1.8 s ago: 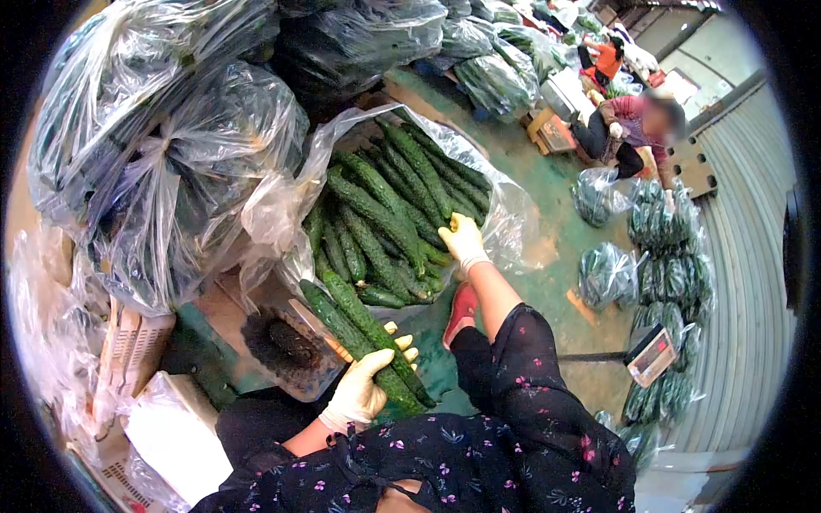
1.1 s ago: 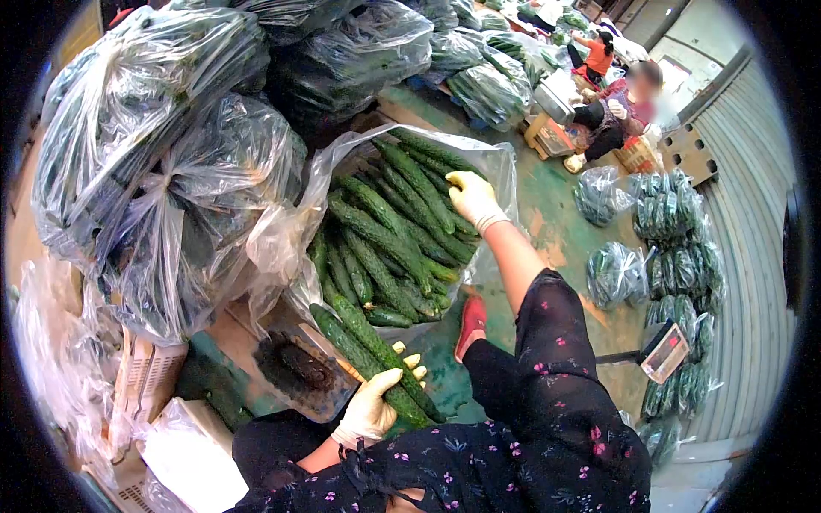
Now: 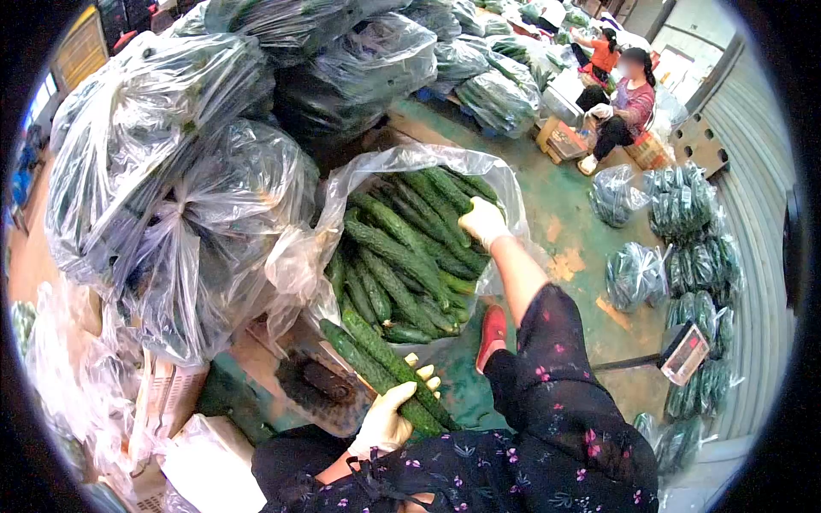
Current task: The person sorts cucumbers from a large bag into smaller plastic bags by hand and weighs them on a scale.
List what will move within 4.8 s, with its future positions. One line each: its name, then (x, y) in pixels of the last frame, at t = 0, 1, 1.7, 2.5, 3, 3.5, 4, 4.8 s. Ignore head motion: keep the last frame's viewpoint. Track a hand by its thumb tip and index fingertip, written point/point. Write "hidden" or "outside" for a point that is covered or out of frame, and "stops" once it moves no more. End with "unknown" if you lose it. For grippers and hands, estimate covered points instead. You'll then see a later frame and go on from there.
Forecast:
bunch of green cucumbers: (384, 368) (456, 396) (509, 416) (586, 436) (656, 483) (608, 499) (586, 491) (574, 450)
left hand: (410, 382)/(413, 356) (472, 412)/(478, 380) (512, 455)/(516, 414) (590, 469)/(614, 426) (626, 448)/(612, 432) (616, 438)/(597, 426) (620, 435)/(622, 430) (625, 425)/(613, 431)
right hand: (464, 217)/(467, 208) (465, 463)/(500, 413) (493, 442)/(503, 394) (593, 453)/(587, 416) (667, 486)/(666, 456) (621, 500)/(610, 480) (603, 490)/(583, 477) (595, 458)/(591, 454)

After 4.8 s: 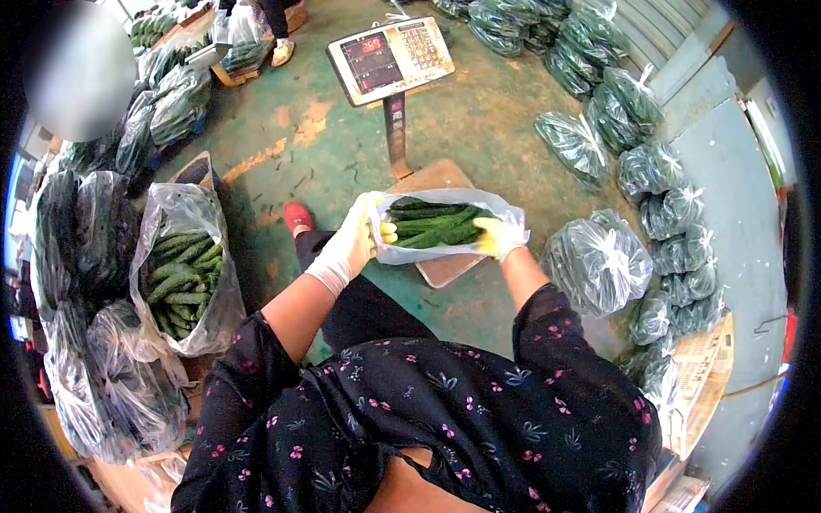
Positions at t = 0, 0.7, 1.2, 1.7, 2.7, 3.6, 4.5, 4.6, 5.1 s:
bunch of green cucumbers: (440, 231) (441, 243) (425, 237) (427, 224) (425, 244) hidden hidden hidden hidden
left hand: (360, 189)/(386, 197) (384, 192)/(400, 203) (365, 180)/(387, 192) (365, 182)/(385, 189) (386, 233)/(387, 222) (215, 321)/(224, 310) (186, 343)/(199, 331) stops
right hand: (475, 214)/(473, 213) (476, 236)/(475, 245) (455, 248)/(450, 230) (454, 206)/(455, 191) (451, 240)/(449, 227) (195, 294)/(192, 289) (177, 200)/(172, 190) (172, 208)/(169, 190) (181, 208)/(177, 191)

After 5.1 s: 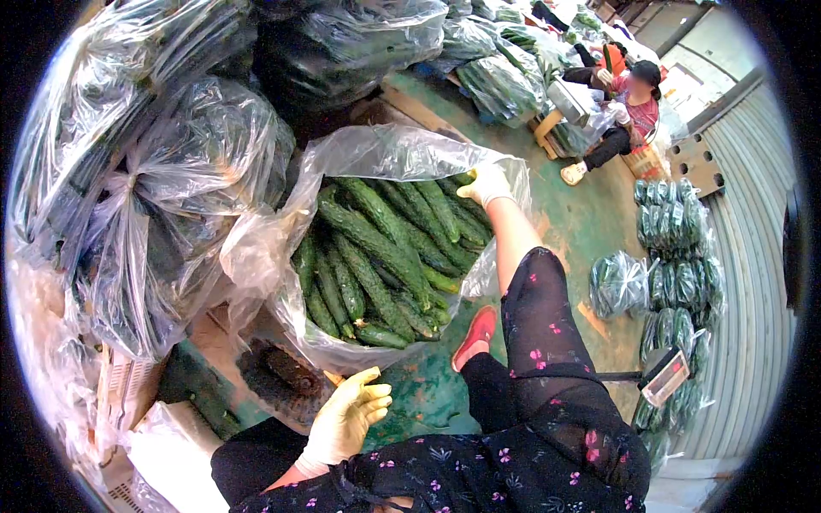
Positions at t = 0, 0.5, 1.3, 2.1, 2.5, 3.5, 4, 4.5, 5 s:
single green cucumber: (460, 180) (456, 227) (505, 509) outside (593, 494) (549, 457) (558, 466) (562, 473) hidden
small translucent plastic bag of cucumbers: hidden hidden (562, 479) (562, 479) (562, 479) (564, 479) (559, 476) (556, 474) (549, 466)
left hand: (356, 380)/(374, 370) (372, 407)/(396, 393) (473, 476)/(460, 479) (377, 485)/(396, 500) (417, 449)/(422, 420) (561, 472)/(573, 435) (547, 466)/(567, 433) (548, 464)/(551, 434) (559, 465)/(554, 464)
right hand: (460, 192)/(473, 171) (470, 248)/(460, 251) outside outside outside/(561, 505) (551, 473)/(554, 463) (553, 486)/(564, 475) (560, 508)/(594, 499) (570, 490)/(579, 482)

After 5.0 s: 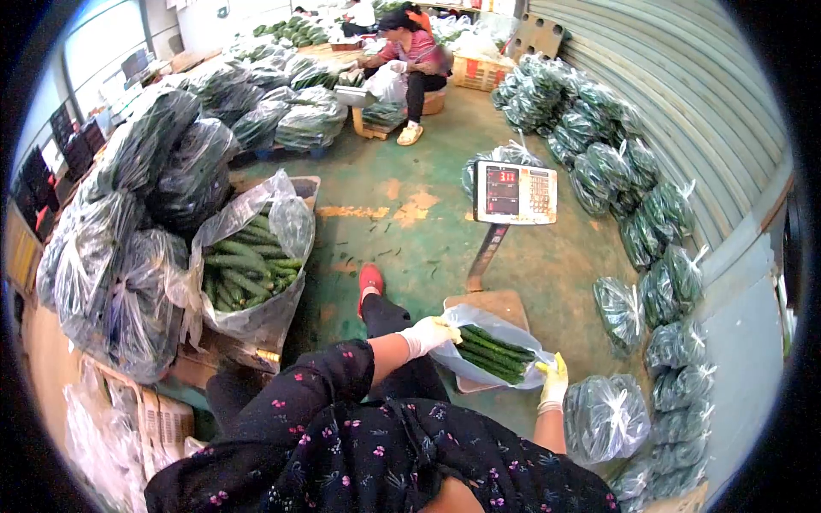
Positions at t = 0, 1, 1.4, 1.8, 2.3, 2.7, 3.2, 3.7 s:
small translucent plastic bag of cucumbers: (491, 349) (401, 416) (377, 416) (411, 426) (403, 413) (404, 383) (412, 389) (417, 382)
left hand: (458, 333)/(457, 336) (246, 375)/(300, 317) (320, 396)/(348, 368) (421, 405)/(400, 379) (377, 335)/(395, 367) (458, 387)/(471, 371) (451, 349)/(456, 380) (458, 365)/(463, 362)
right hand: (548, 360)/(558, 348) (615, 346)/(637, 300) (505, 381)/(527, 299) (426, 356)/(420, 351) (464, 412)/(454, 386) (437, 387)/(433, 376) (470, 371)/(469, 346) (451, 320)/(429, 321)

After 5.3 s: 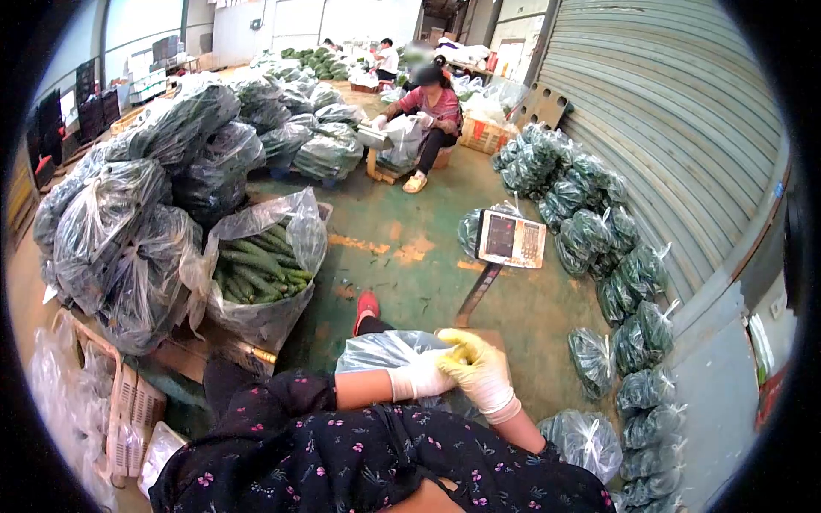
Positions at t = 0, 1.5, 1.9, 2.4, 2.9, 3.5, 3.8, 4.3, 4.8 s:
small translucent plastic bag of cucumbers: (404, 367) (465, 396) (473, 390) (466, 390) (563, 444) (614, 440) (604, 435) hidden hidden
empty translucent white plastic bag: hidden hidden hidden hidden hidden hidden hidden (169, 484) (194, 498)
left hand: (469, 368)/(478, 359) (458, 353)/(453, 347) (443, 372)/(433, 372) (445, 353)/(433, 366) (392, 322)/(384, 339) (395, 335)/(390, 342) (365, 338)/(367, 348) (173, 391)/(176, 386) (192, 506)/(195, 511)
right hand: (444, 356)/(451, 332) (460, 350)/(454, 343) (470, 368)/(471, 359) (474, 378)/(467, 380) (585, 428)/(583, 429) (586, 439)/(613, 434) (542, 426)/(560, 416) (413, 310)/(395, 292) (326, 322)/(297, 308)

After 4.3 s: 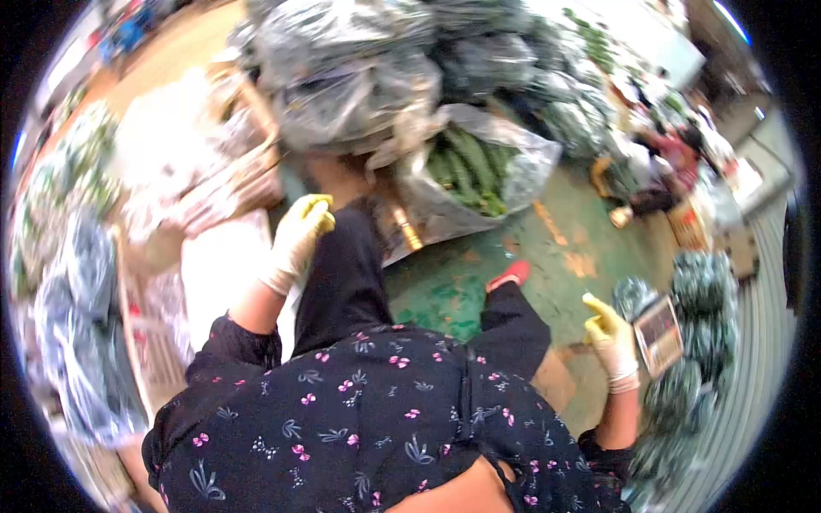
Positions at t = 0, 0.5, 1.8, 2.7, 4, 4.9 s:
empty translucent white plastic bag: (231, 276) (233, 294) (261, 255) (451, 276) (463, 239) (492, 222)
left hand: (325, 205)/(330, 203) (220, 296)/(218, 301) (282, 292)/(274, 273) (389, 244)/(407, 278) (377, 175)/(377, 179) (398, 246)/(394, 245)
right hand: (587, 324)/(588, 298) (531, 273)/(518, 240) (282, 249)/(276, 243) (486, 275)/(480, 271) (528, 289)/(533, 292) (540, 284)/(536, 266)

